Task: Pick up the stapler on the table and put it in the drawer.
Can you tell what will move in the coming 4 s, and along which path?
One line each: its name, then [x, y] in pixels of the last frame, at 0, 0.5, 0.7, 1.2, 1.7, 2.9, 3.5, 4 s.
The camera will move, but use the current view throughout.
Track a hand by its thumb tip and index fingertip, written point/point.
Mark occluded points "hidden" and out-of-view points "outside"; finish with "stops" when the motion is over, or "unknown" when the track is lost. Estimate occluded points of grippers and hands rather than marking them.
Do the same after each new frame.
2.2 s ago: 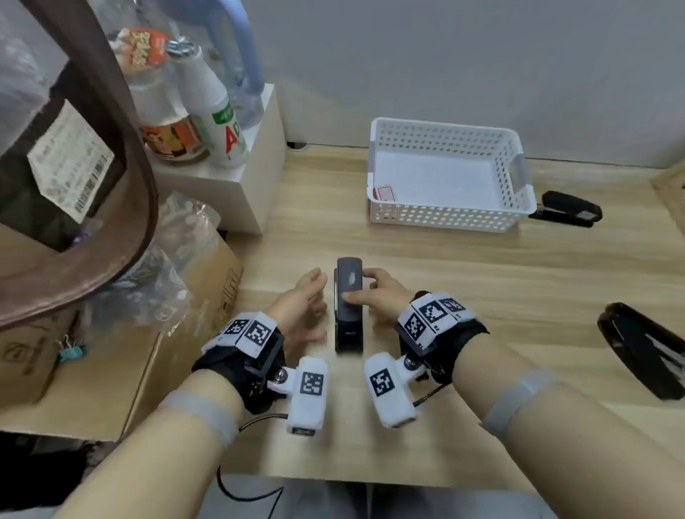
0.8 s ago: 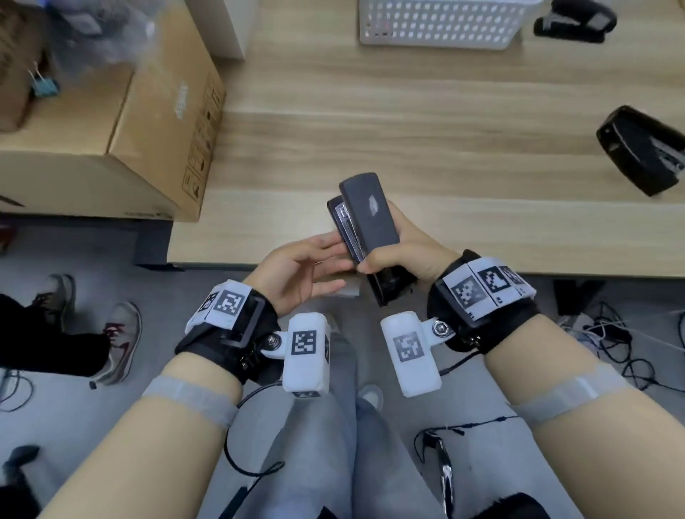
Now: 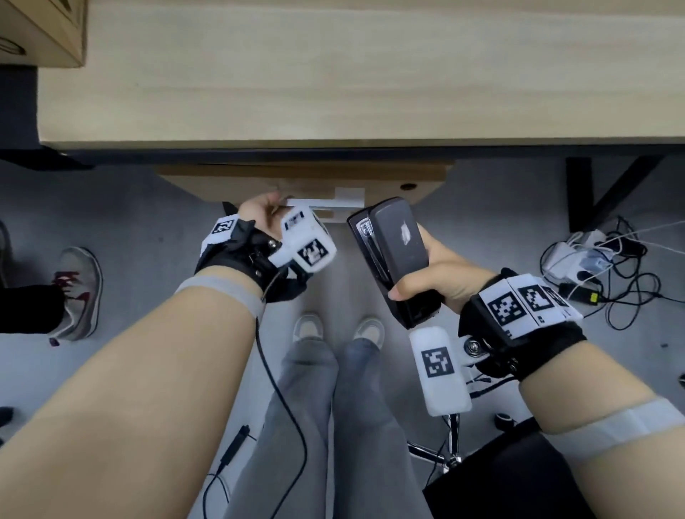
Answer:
dark gray stapler: [395, 259] [363, 268] [336, 278] [282, 278] [260, 272] [231, 296] hidden hidden
wood-front drawer with white handle: [305, 190] [297, 228] [289, 250] [301, 267] stops
left hand: [286, 194]/[300, 200] [270, 269]/[290, 267] [272, 318]/[287, 312] [153, 320]/[157, 317] [210, 363]/[206, 325] [206, 377]/[205, 317] [357, 34]/[382, 13] [579, 12]/outside
right hand: [393, 295]/[375, 224] [366, 304]/[345, 241] [339, 314]/[318, 255] [278, 305]/[273, 266] [239, 299]/[269, 261] [212, 306]/[252, 281] [448, 90]/[449, 81] outside

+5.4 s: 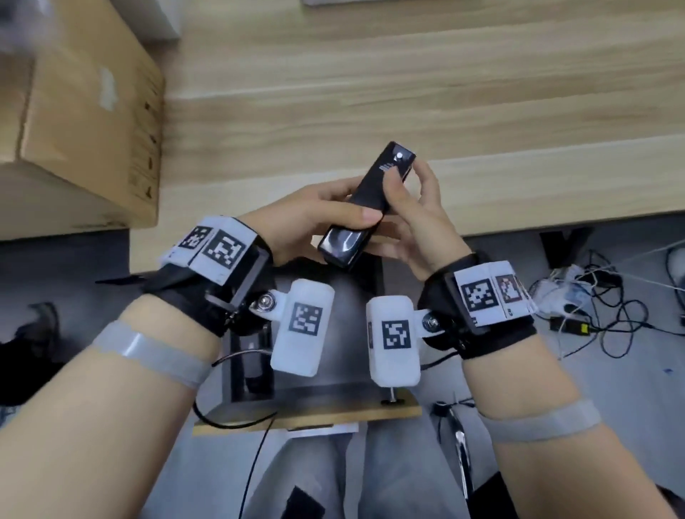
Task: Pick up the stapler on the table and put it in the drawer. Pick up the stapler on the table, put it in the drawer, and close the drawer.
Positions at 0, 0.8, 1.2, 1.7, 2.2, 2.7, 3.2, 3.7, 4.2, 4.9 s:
glossy black stapler: [367, 203] [291, 367] [319, 343] [300, 352] [303, 348] hidden hidden hidden hidden hidden
small black stapler: outside outside outside outside outside outside outside outside outside [457, 120]
left hand: [385, 225]/[402, 196] [301, 367]/[317, 362] [238, 321]/[245, 316] [227, 352]/[226, 352] [232, 350]/[227, 349] [326, 258]/[332, 283] [512, 66]/[494, 56] [522, 86]/[478, 24] [524, 81]/[477, 17] [439, 147]/[449, 108]
right hand: [379, 172]/[404, 160] [302, 381]/[283, 346] [316, 355]/[319, 335] [283, 368]/[305, 348] [288, 365]/[315, 345] [354, 280]/[349, 280] [552, 70]/[563, 58] outside outside [454, 126]/[444, 134]

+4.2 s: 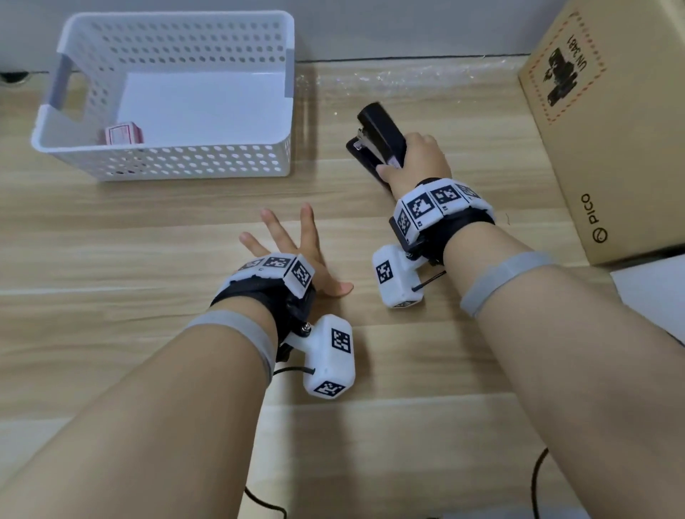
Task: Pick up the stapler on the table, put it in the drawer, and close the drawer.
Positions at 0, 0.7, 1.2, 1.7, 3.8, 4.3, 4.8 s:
small black stapler: [380, 144] [162, 427] outside outside outside hidden hidden
wood-front drawer with white handle: outside outside outside outside outside [110, 460] [132, 442]
left hand: [350, 287]/[302, 204] [132, 459]/[165, 392] outside outside outside [27, 518]/[48, 486] [54, 482]/[61, 440]
right hand: [380, 164]/[399, 150] [156, 430]/[186, 399] outside outside outside [122, 507]/[114, 510] [139, 478]/[164, 442]

